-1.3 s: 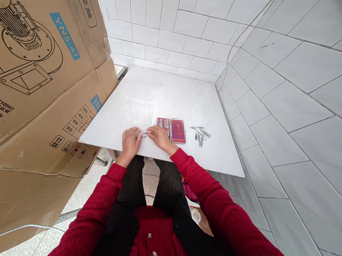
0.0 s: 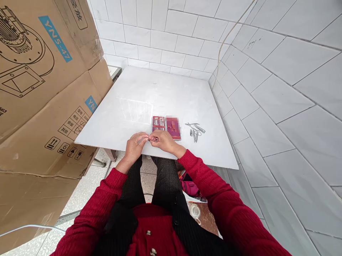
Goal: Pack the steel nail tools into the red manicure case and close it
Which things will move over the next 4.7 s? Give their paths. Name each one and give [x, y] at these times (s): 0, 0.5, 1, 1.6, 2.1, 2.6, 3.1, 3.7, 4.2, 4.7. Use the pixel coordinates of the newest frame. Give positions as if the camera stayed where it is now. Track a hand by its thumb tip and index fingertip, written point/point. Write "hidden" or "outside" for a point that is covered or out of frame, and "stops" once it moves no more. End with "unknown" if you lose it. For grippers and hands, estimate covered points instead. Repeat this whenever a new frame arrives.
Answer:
steel nail clipper: [150, 139] [151, 137] [161, 134] [159, 136] [157, 136] [155, 137] hidden hidden hidden hidden
steel nail clipper: [133, 137] [133, 137] [133, 137] [133, 137] [133, 137] [133, 137] [134, 137] [144, 141] [151, 139] [156, 139]
left hand: [147, 138]/[150, 138] [150, 137]/[152, 137] [152, 139]/[154, 135] [153, 143]/[156, 138] [152, 143]/[156, 139] [152, 144]/[156, 139] [153, 161]/[159, 155] [144, 140]/[149, 142] [151, 140]/[152, 142] [156, 142]/[157, 140]
right hand: [152, 141]/[150, 143] [153, 140]/[151, 140] [164, 135]/[162, 136] [163, 137]/[162, 135] [160, 137]/[160, 136] [156, 137]/[159, 140] [137, 137]/[137, 138] [148, 141]/[145, 142] [155, 138]/[152, 137] [155, 137]/[158, 141]

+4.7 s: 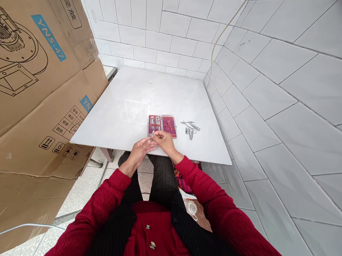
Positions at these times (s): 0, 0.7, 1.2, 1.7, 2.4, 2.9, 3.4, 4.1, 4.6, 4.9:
left hand: [152, 140]/[153, 138] [155, 137]/[154, 138] [150, 136]/[152, 132] [148, 138]/[151, 136] [148, 137]/[151, 134] [153, 134]/[153, 130] stops
right hand: [151, 135]/[154, 139] [154, 140]/[156, 141] [160, 134]/[159, 134] [159, 130]/[157, 132] [155, 131]/[153, 131] [152, 132]/[152, 133] [177, 128]/[174, 125] [195, 124]/[191, 127] [192, 122]/[189, 125] [192, 124]/[189, 124]

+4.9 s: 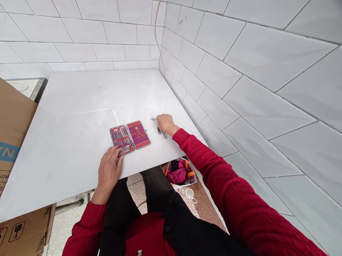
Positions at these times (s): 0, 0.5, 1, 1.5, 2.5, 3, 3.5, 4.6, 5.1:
flat steel nail file: [154, 120] [154, 121] [145, 124] [140, 126] [141, 130] [142, 133] stops
right hand: [161, 124]/[159, 124] [161, 124]/[158, 125] [145, 126]/[141, 119] [140, 129]/[136, 121] [144, 127]/[138, 124] [144, 128]/[137, 127] [143, 132]/[139, 130] [168, 134]/[166, 137] [166, 134]/[164, 135]

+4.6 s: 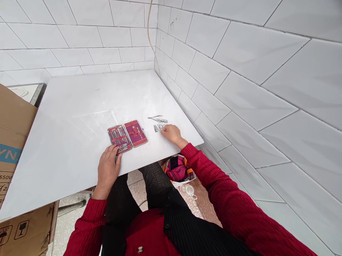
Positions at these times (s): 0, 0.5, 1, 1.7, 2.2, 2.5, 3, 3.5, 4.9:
slim steel cuticle pusher: [161, 129] [160, 130] [157, 125] [145, 124] [139, 122] [138, 124] [138, 124] [138, 124] [137, 127]
right hand: [165, 132]/[163, 135] [163, 132]/[161, 133] [157, 132]/[157, 129] [149, 130]/[143, 121] [142, 128]/[137, 116] [140, 129]/[136, 120] [140, 127]/[136, 120] [140, 128]/[135, 121] [140, 127]/[134, 125]

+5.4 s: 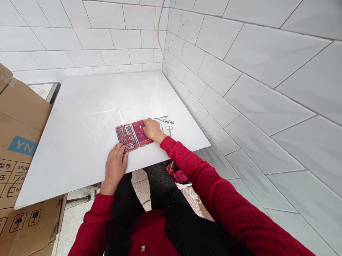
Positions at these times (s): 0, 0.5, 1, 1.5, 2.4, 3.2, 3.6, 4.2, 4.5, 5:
steel tweezers: [162, 128] hidden hidden hidden [163, 129] [161, 130] [162, 128] [157, 135] [154, 135] [152, 127]
right hand: [144, 126]/[144, 126] [144, 127]/[143, 126] [144, 128]/[142, 125] [143, 127]/[142, 124] [164, 132]/[165, 134] [164, 133]/[164, 134] [167, 133]/[166, 134] [162, 139]/[162, 140] [156, 138]/[156, 138] [151, 124]/[149, 124]

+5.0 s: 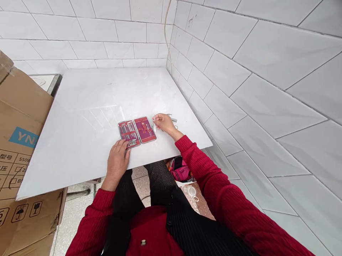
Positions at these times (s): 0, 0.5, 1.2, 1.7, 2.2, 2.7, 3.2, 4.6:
steel tweezers: [154, 124] [149, 120] [147, 123] [148, 125] hidden hidden hidden hidden
steel cuticle nipper: [169, 115] [169, 115] [169, 115] [169, 115] [169, 115] [169, 115] [169, 115] [142, 137]
left hand: [129, 149]/[129, 142] [129, 149]/[129, 142] [129, 149]/[129, 142] [130, 148]/[130, 141] [130, 149]/[130, 141] [130, 149]/[130, 142] [130, 149]/[130, 142] [141, 135]/[143, 140]
right hand: [154, 121]/[152, 121] [149, 119]/[146, 119] [149, 123]/[144, 119] [150, 123]/[148, 116] [176, 127]/[177, 127] [167, 128]/[167, 128] [163, 126]/[164, 127] [147, 132]/[144, 131]

